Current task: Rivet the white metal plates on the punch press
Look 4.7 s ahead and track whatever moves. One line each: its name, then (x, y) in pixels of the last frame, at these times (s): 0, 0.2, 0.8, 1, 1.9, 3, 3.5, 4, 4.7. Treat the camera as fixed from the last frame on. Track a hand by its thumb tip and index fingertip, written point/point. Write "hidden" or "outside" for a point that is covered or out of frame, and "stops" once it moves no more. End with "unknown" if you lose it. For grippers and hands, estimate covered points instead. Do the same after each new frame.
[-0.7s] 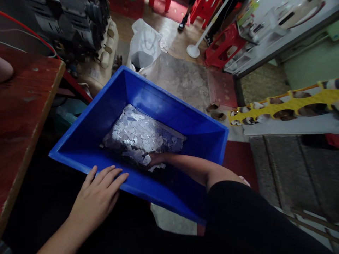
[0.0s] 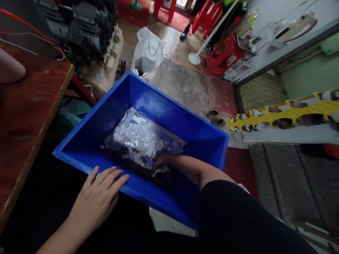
handful of white metal plates: (159, 168) (159, 172) (154, 161) (151, 157) (34, 218) hidden hidden hidden hidden
right hand: (152, 174)/(154, 172) (150, 172)/(150, 168) (147, 157)/(146, 158) (146, 149)/(145, 152) outside unknown

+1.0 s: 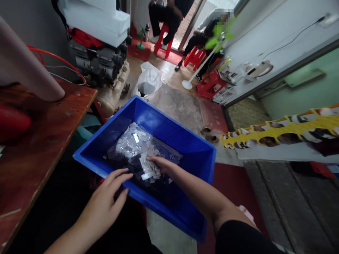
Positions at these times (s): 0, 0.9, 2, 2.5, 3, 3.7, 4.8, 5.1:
handful of white metal plates: (150, 168) (51, 213) hidden hidden hidden hidden hidden hidden
left hand: (125, 188)/(132, 175) outside/(17, 230) unknown
right hand: (146, 159)/(145, 162) outside/(2, 210) unknown

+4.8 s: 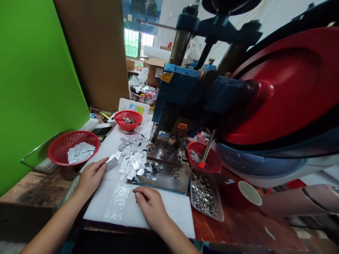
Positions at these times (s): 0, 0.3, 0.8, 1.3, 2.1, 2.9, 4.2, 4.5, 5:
white metal plate: (113, 158) (119, 169) (162, 190) (162, 174) (158, 166) (158, 167) (170, 145) stops
left hand: (108, 164)/(109, 158) (119, 172)/(120, 164) (159, 182)/(153, 196) (159, 169)/(155, 180) (153, 166)/(150, 168) (154, 165)/(151, 170) (166, 146)/(167, 144) (167, 146)/(169, 142) (153, 168)/(153, 169)
right hand: (137, 192)/(131, 191) (140, 189)/(136, 184) (170, 181)/(160, 186) (171, 173)/(169, 174) (170, 148)/(168, 146) (171, 153)/(167, 152) (172, 148)/(172, 145) (175, 146)/(173, 143) (187, 164)/(182, 163)

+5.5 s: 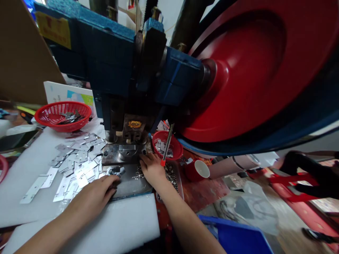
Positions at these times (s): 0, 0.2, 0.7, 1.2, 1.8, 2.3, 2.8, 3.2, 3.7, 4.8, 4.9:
small metal clip: hidden (116, 181) (122, 149) (123, 147) (127, 146) (127, 145) hidden hidden hidden hidden hidden
left hand: (114, 187)/(118, 182) (116, 181)/(119, 179) (118, 150)/(119, 148) (121, 143)/(121, 142) (123, 144)/(124, 143) (121, 143)/(122, 139) (87, 157)/(88, 155) (86, 185)/(87, 173) (90, 181)/(87, 166) (94, 174)/(95, 160) (94, 175)/(94, 162)
right hand: (142, 160)/(139, 157) (140, 161)/(139, 163) (129, 147)/(128, 147) (126, 154)/(124, 149) (131, 152)/(128, 147) (137, 147)/(134, 145) (164, 159)/(159, 152) (135, 146)/(135, 145) (140, 155)/(137, 154) (130, 155)/(124, 151) (124, 162)/(118, 158)

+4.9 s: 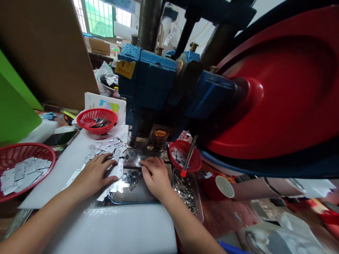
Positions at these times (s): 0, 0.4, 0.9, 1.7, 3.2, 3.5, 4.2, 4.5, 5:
white metal plate: (119, 168) (120, 174) (135, 174) (149, 150) (150, 154) stops
left hand: (117, 175)/(117, 163) (119, 162)/(116, 164) (134, 168)/(131, 179) (145, 151)/(146, 150) (139, 177)/(140, 175) (139, 178)/(140, 175) (139, 180)/(140, 179) (139, 176)/(144, 173) (136, 156)/(135, 154)
right hand: (145, 167)/(139, 163) (132, 170)/(128, 173) (137, 177)/(139, 178) (152, 154)/(151, 152) (158, 168)/(157, 162) unknown

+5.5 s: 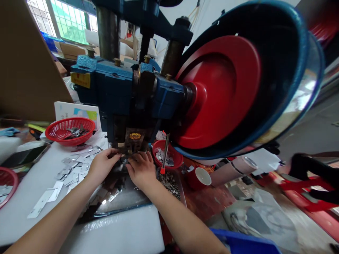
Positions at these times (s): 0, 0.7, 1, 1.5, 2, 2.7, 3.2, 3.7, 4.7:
white metal plate: (127, 157) (127, 157) (127, 157) (127, 157) (127, 157) (127, 157) (139, 152) hidden hidden
white metal plate: hidden hidden hidden hidden hidden hidden (99, 178) (103, 178) (112, 179)
left hand: (120, 153)/(120, 152) (120, 154)/(119, 153) (122, 154)/(122, 153) (124, 155)/(125, 154) (119, 152)/(119, 150) (84, 169)/(84, 167) (97, 180)/(101, 174) unknown
right hand: (127, 164)/(126, 159) (127, 163)/(126, 159) (127, 168)/(128, 158) (130, 163)/(129, 158) (145, 160)/(141, 158) (168, 166)/(156, 162) (145, 153)/(145, 155) (136, 187)/(134, 188) (120, 183)/(116, 180)

